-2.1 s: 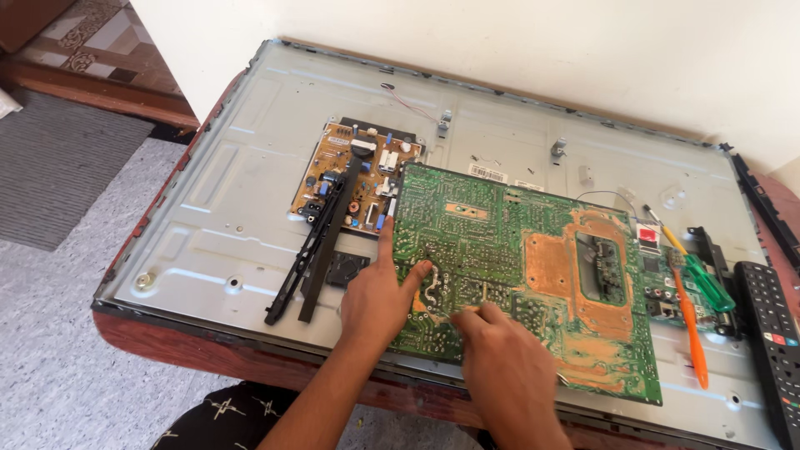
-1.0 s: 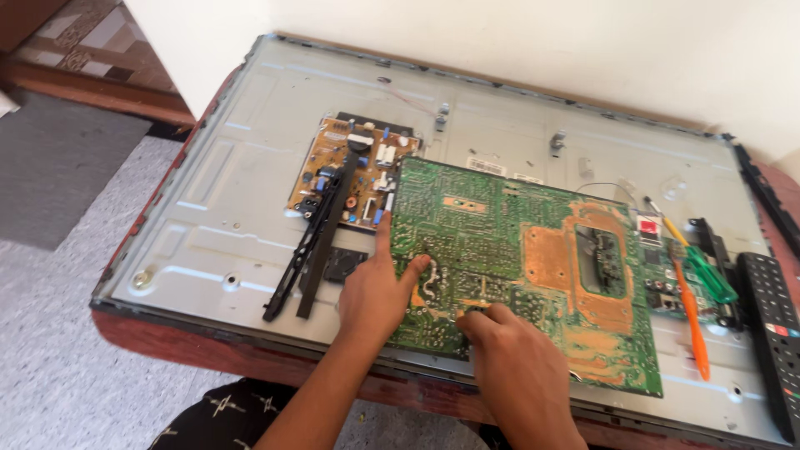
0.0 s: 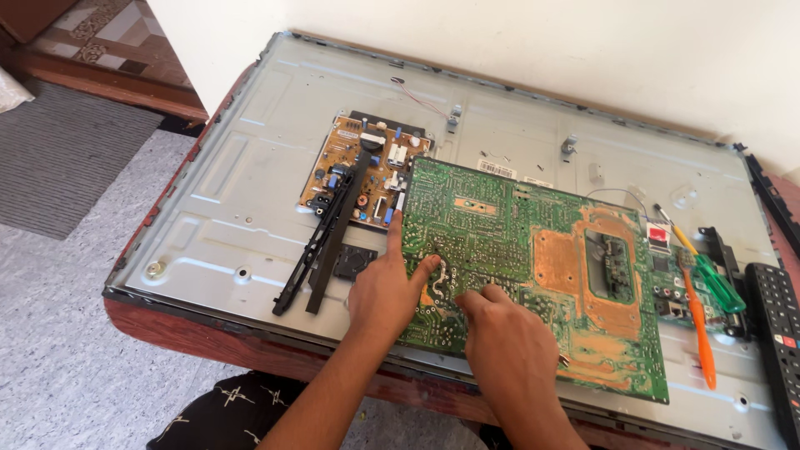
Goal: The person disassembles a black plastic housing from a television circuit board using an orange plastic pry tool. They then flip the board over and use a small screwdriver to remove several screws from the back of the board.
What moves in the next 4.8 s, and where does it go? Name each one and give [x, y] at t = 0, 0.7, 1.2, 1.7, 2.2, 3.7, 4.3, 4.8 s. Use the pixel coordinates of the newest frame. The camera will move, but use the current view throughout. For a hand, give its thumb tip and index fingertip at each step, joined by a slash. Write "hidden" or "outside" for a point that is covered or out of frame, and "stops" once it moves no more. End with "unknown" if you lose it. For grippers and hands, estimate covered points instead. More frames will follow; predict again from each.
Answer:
orange toothbrush: [698, 318] [698, 318] [698, 318] [698, 318] [697, 315] [496, 394] [502, 367] [515, 308]
right hand: [478, 314]/[462, 302] [479, 317]/[465, 306] [477, 319]/[458, 304] [667, 318]/[689, 297] [701, 359]/[726, 344] [553, 384]/[529, 372] [552, 370]/[522, 353] [555, 350]/[527, 318]

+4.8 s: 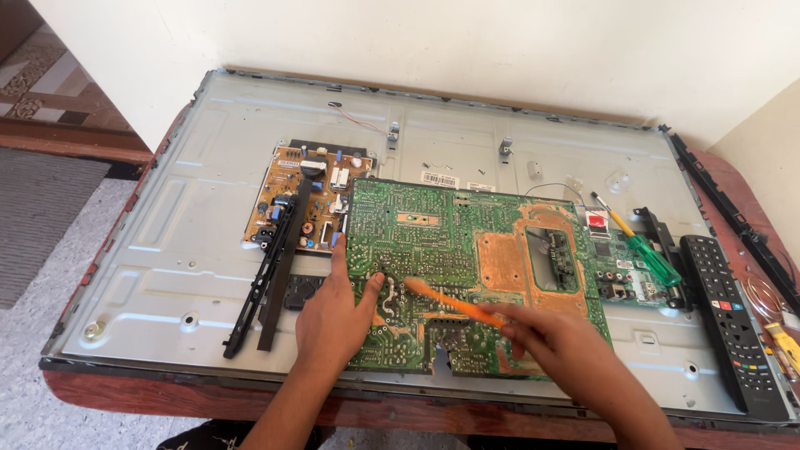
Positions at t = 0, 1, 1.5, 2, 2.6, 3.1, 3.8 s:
orange toothbrush: [469, 309] [637, 304] stops
small metal scraper tool with black and red handle: hidden [687, 311] [531, 276] [453, 297] [443, 302] [437, 299] [444, 301]
left hand: [380, 276]/[334, 236] [378, 277]/[329, 235] [378, 277]/[340, 241] [378, 277]/[345, 241] [397, 284]/[331, 234] stops
right hand: [509, 344]/[482, 317] [667, 310]/[670, 298] [511, 281]/[494, 250] [421, 315]/[422, 304] [415, 310]/[416, 302] [411, 308]/[413, 302] [418, 310]/[423, 307]

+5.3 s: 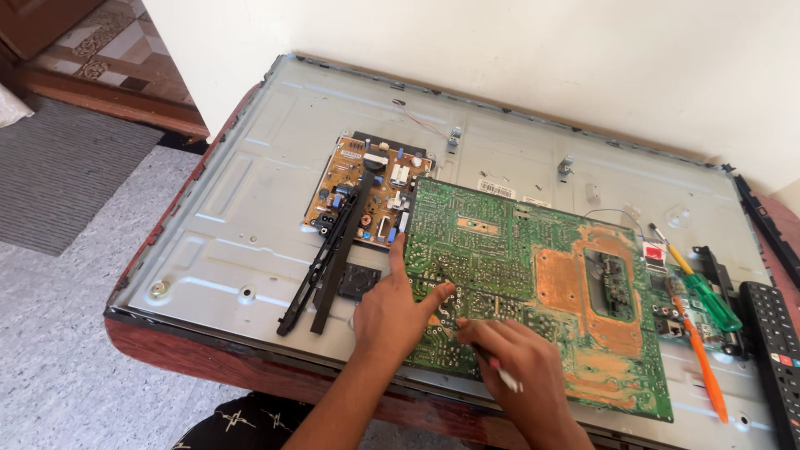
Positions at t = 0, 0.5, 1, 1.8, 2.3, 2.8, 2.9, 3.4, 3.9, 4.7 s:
small metal scraper tool with black and red handle: [489, 357] [488, 362] [488, 371] [496, 339] [505, 320] [503, 325] [502, 339] [524, 328] [546, 316] [492, 287]
right hand: [472, 345]/[462, 333] [481, 357]/[466, 343] [479, 354]/[463, 339] [481, 334]/[482, 327] [499, 322]/[489, 298] [520, 342]/[518, 320] [514, 342]/[517, 314] [500, 327]/[487, 294] [542, 306]/[526, 278] [472, 304]/[471, 293]

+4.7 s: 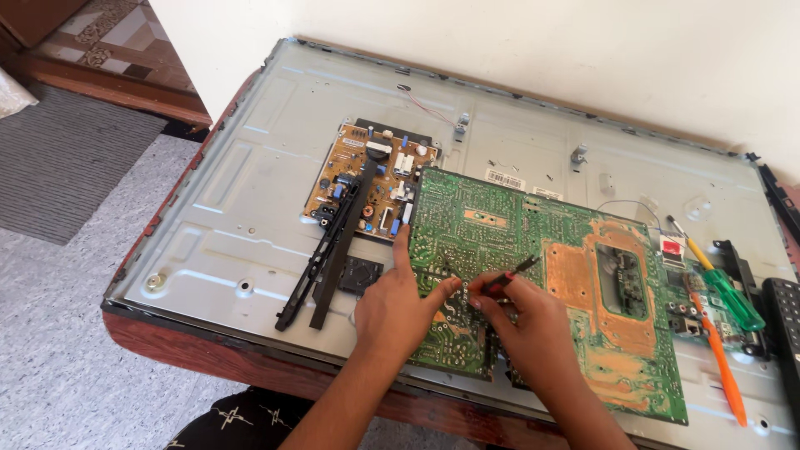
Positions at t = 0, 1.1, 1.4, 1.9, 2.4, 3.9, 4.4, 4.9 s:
small metal scraper tool with black and red handle: [498, 283] [487, 298] [487, 296] [482, 291] [483, 290] [504, 263] [490, 276] [478, 274]
right hand: [476, 300]/[475, 289] [475, 302]/[483, 300] [476, 303]/[477, 298] [474, 306]/[475, 298] [473, 307]/[475, 301] [479, 288]/[492, 268] [477, 289]/[494, 283] [475, 290]/[484, 271]

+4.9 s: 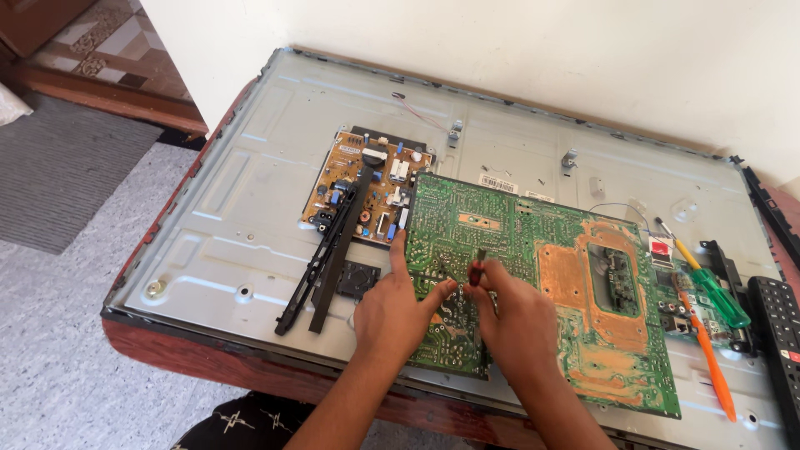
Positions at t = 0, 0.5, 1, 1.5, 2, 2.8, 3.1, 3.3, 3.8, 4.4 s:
orange toothbrush: [704, 342] [704, 342] [704, 342] [704, 342] [704, 342] [704, 342] [603, 310] [533, 288] [541, 324] [541, 299]
small metal scraper tool with black and red handle: [475, 274] [474, 281] [475, 266] [473, 284] [489, 271] [724, 363] [644, 334] [575, 308] [599, 330] [603, 313]
right hand: [473, 290]/[481, 271] [474, 290]/[482, 279] [474, 287]/[480, 270] [471, 294]/[478, 275] [482, 284]/[492, 273] [698, 377]/[712, 355] [670, 309]/[666, 290] [552, 312]/[543, 292] [562, 348]/[542, 325] [567, 326]/[554, 308]

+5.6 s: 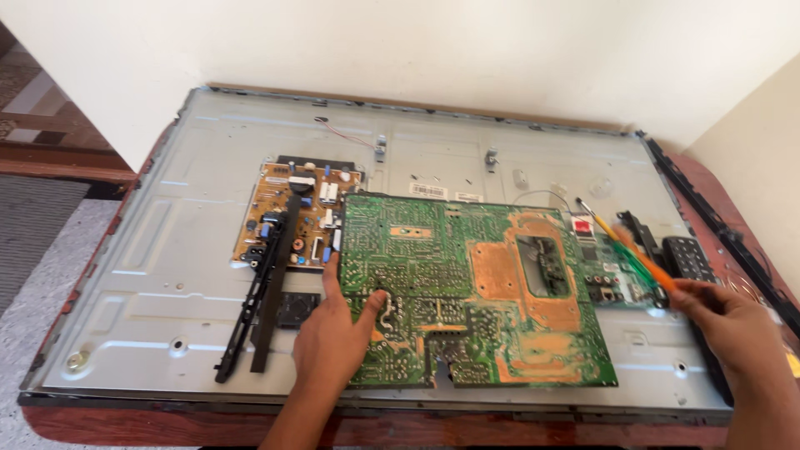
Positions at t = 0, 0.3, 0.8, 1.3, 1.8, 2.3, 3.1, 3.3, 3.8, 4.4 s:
orange toothbrush: [660, 276] [646, 293] [625, 306] stops
small metal scraper tool with black and red handle: [659, 305] [680, 307] [555, 247] [459, 273] [437, 284] [421, 291] [403, 286] [398, 308] [402, 284] [408, 278]
right hand: [668, 296]/[668, 286] [653, 311]/[663, 299] [548, 260]/[536, 248] [468, 288]/[447, 276] [427, 304]/[423, 298] [413, 308]/[417, 299] [415, 310]/[411, 294] [406, 311]/[400, 294] [412, 303]/[410, 289] [417, 304]/[415, 292]

